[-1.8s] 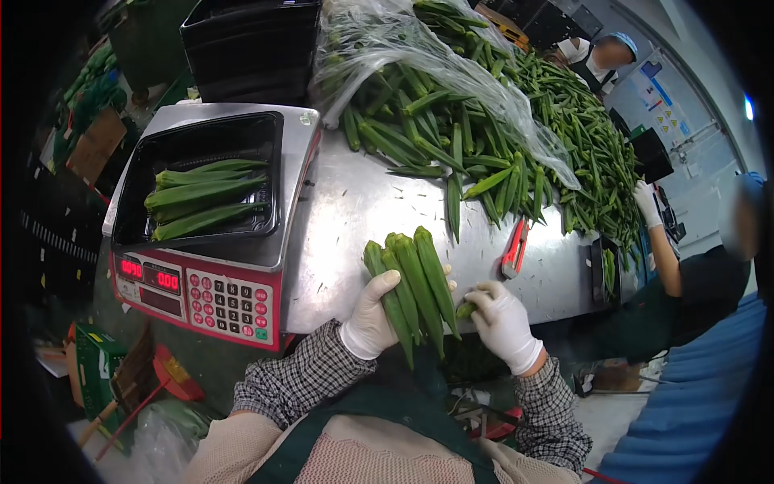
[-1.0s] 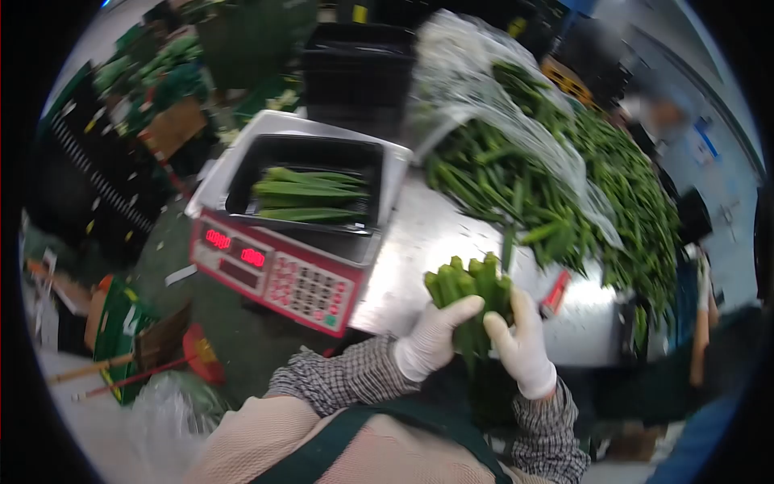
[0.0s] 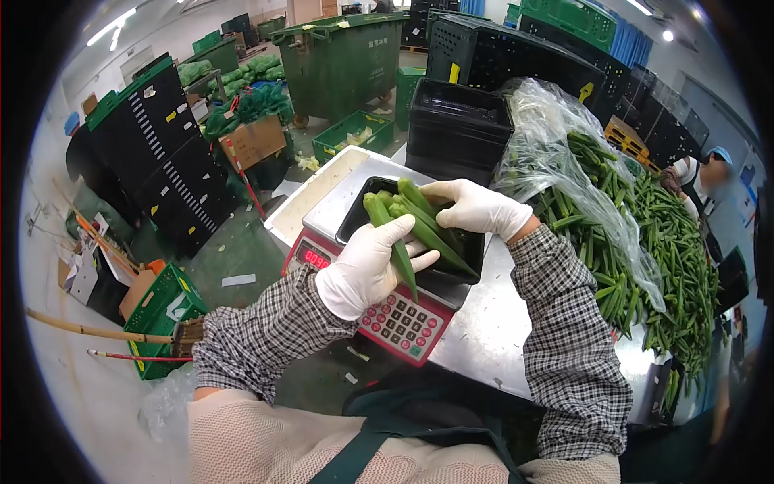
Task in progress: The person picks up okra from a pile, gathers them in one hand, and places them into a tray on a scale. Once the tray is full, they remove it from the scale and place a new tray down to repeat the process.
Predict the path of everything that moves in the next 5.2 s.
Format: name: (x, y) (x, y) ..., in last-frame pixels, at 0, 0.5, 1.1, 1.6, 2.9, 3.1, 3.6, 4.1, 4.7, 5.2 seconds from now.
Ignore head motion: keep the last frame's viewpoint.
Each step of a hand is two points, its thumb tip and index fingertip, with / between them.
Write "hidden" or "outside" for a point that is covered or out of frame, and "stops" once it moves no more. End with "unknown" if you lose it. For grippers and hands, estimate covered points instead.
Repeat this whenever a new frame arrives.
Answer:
black plastic tray: (417, 232) (417, 232) (417, 232) (417, 232) (417, 232) (417, 232) (528, 285) (685, 388) stops
bunch of green okra: (411, 227) (348, 213) (280, 188) (359, 170) (220, 186) (213, 213) (296, 250) (401, 288) (373, 283) (265, 293)
left hand: (408, 214)/(417, 209) (349, 179)/(359, 178) (248, 163)/(271, 156) (354, 145)/(358, 139) (195, 166)/(209, 151) (195, 197)/(207, 181) (327, 244)/(348, 216) (462, 286)/(467, 265) (404, 268)/(411, 245) (265, 270)/(268, 252)
right hand: (439, 218)/(415, 196) (448, 200)/(442, 189) (429, 222)/(437, 212) (369, 180)/(373, 148) (493, 223)/(494, 223) (482, 249)/(488, 263) (560, 305)/(546, 308) (680, 408)/(674, 410) (628, 260)/(632, 256) (497, 131)/(496, 126)

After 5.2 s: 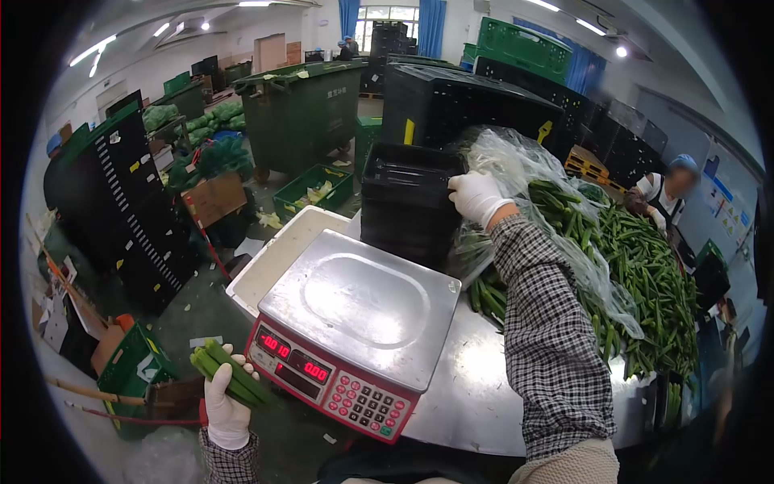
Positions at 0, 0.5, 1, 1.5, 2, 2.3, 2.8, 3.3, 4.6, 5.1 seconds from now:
black plastic tray: (414, 167) (363, 301) (391, 303) stops
bunch of green okra: (230, 374) (211, 289) (371, 303) stops
left hand: (225, 365)/(226, 345) (272, 321)/(252, 268) (419, 330)/(433, 282) (510, 371)/(516, 371) (513, 366)/(520, 364) (506, 360)/(518, 360) (513, 366)/(518, 365) (522, 370)/(521, 365) (519, 373)/(520, 365) (518, 378)/(519, 365)
right hand: (454, 197)/(453, 191) (410, 338)/(407, 337) (544, 345)/(549, 333) (537, 394)/(539, 383) (568, 347)/(558, 354) (567, 374)/(548, 381) (547, 371)/(552, 359) (543, 393)/(538, 383) (623, 421)/(621, 410) (571, 346)/(570, 339)

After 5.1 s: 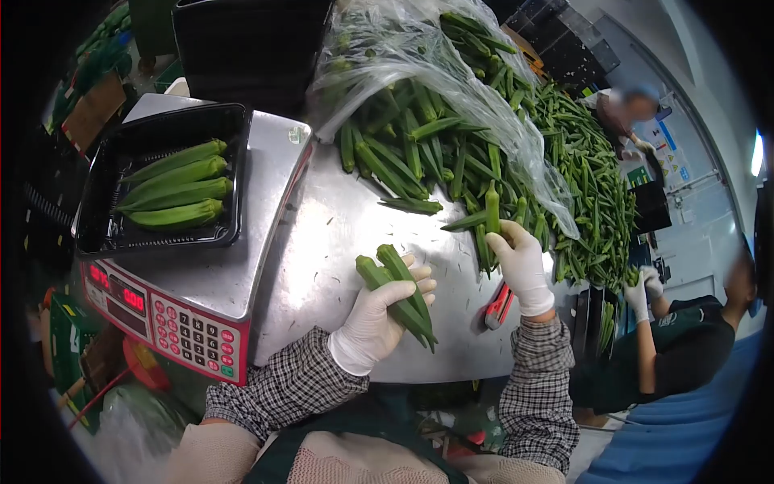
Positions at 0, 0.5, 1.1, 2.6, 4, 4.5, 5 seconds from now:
bunch of green okra: (398, 294) (405, 301) (409, 305) (407, 301) (413, 299) (422, 329) (151, 168)
left hand: (408, 287)/(412, 259) (424, 288)/(421, 268) (419, 287)/(430, 276) (415, 287)/(423, 272) (415, 278)/(432, 264) (436, 333)/(450, 304) (184, 195)/(187, 114)
right hand: (491, 236)/(490, 226) (455, 299)/(444, 285) (553, 214)/(546, 204) (507, 245)/(511, 236) (471, 353)/(475, 328) (453, 354)/(462, 338) (447, 357)/(452, 344)

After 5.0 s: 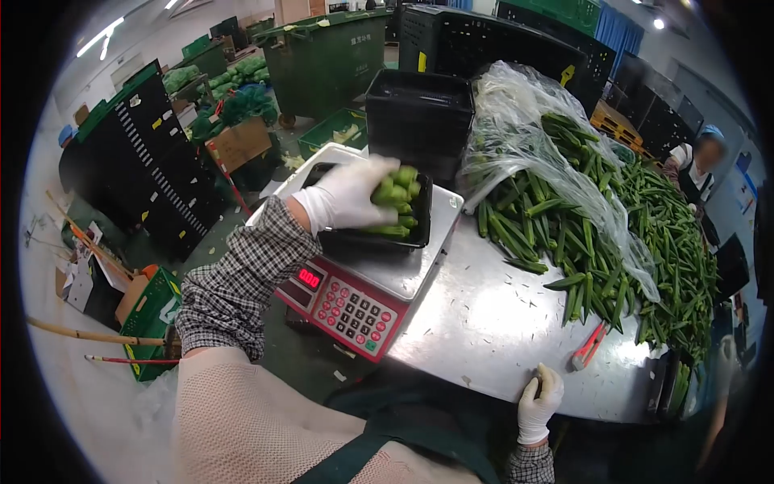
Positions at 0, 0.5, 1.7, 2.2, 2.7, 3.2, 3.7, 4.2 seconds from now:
black plastic tray: (369, 211) (369, 211) (369, 207) (554, 271) (693, 379) (687, 383) stops
black plastic tray: hidden hidden hidden (437, 92) (425, 91) (432, 55) (386, 211) (386, 211)
bunch of green okra: (394, 190) (341, 191) (341, 191) (578, 278) (695, 382) (686, 385) stops
left hand: (392, 216)/(398, 171) (310, 146)/(316, 110) (329, 215)/(331, 202) (393, 125)/(404, 111) (391, 99)/(394, 95) (396, 96)/(396, 86) (482, 382)/(498, 341) (511, 374)/(520, 355)
right hand: (536, 381)/(542, 367) (538, 355)/(536, 342) (418, 222)/(425, 232) (587, 327)/(576, 329) (686, 409)/(679, 412) (683, 402)/(684, 402) (553, 247)/(561, 239) (521, 222)/(543, 210)

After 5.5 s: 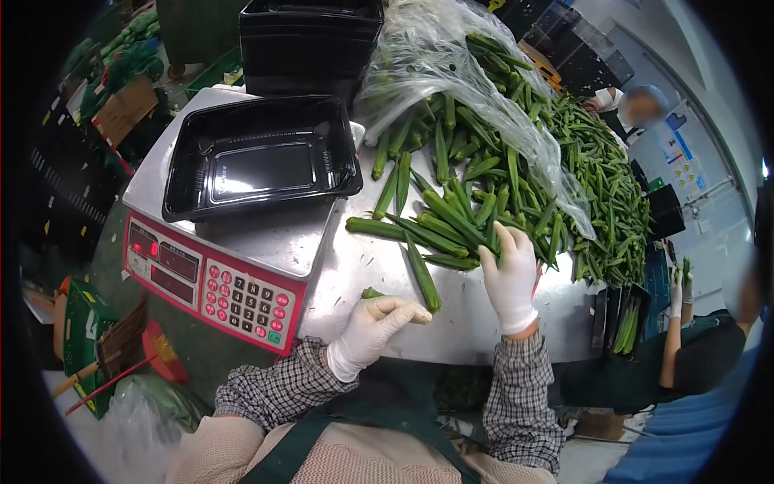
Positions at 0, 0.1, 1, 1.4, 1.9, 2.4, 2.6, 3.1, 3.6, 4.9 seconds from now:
green okra pod: hidden hidden (427, 270) (465, 304) hidden hidden hidden hidden hidden hidden
bunch of green okra: (422, 273) (422, 273) (422, 273) (422, 273) (422, 273) (453, 289) (464, 346) (349, 324) (382, 294) (390, 284)
left hand: (410, 309)/(421, 317) (409, 309)/(421, 318) (394, 292)/(410, 274) (396, 295)/(412, 284) (385, 330)/(390, 360) (372, 333)/(385, 355) (363, 322)/(385, 327) (381, 343)/(382, 341) (414, 302)/(416, 285) (402, 275)/(411, 267)
right hand: (487, 246)/(499, 228) (480, 247)/(484, 230) (459, 304)/(447, 302) (494, 334)/(486, 327) (450, 324)/(455, 304) (494, 298)/(469, 299) (496, 316)/(473, 332) (417, 307)/(420, 294) (442, 296)/(442, 288) (458, 274)/(453, 266)

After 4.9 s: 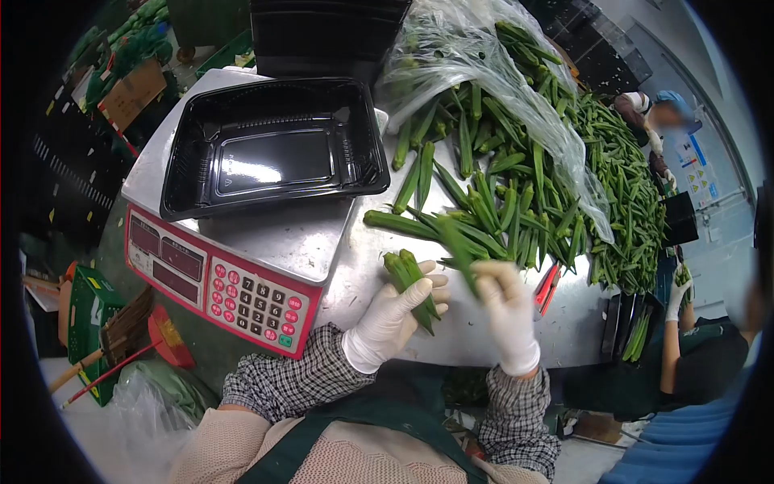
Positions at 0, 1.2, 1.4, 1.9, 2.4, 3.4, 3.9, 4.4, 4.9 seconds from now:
bunch of green okra: (411, 288) (427, 314) (416, 297) (412, 293) (414, 295) (425, 303) (421, 301) (423, 299) (415, 299)
left hand: (424, 279)/(433, 268) (431, 290)/(455, 291) (429, 300)/(440, 280) (426, 291)/(433, 270) (426, 293)/(432, 276) (430, 296)/(445, 285) (431, 298)/(439, 278) (427, 294)/(437, 277) (425, 301)/(434, 278)
right hand: (482, 278)/(478, 270) (458, 294)/(445, 284) (458, 238)/(450, 225) (475, 243)/(460, 236) (484, 262)/(481, 253) (457, 320)/(441, 299) (486, 229)/(484, 216) (512, 248)/(486, 235) (461, 234)/(462, 224)

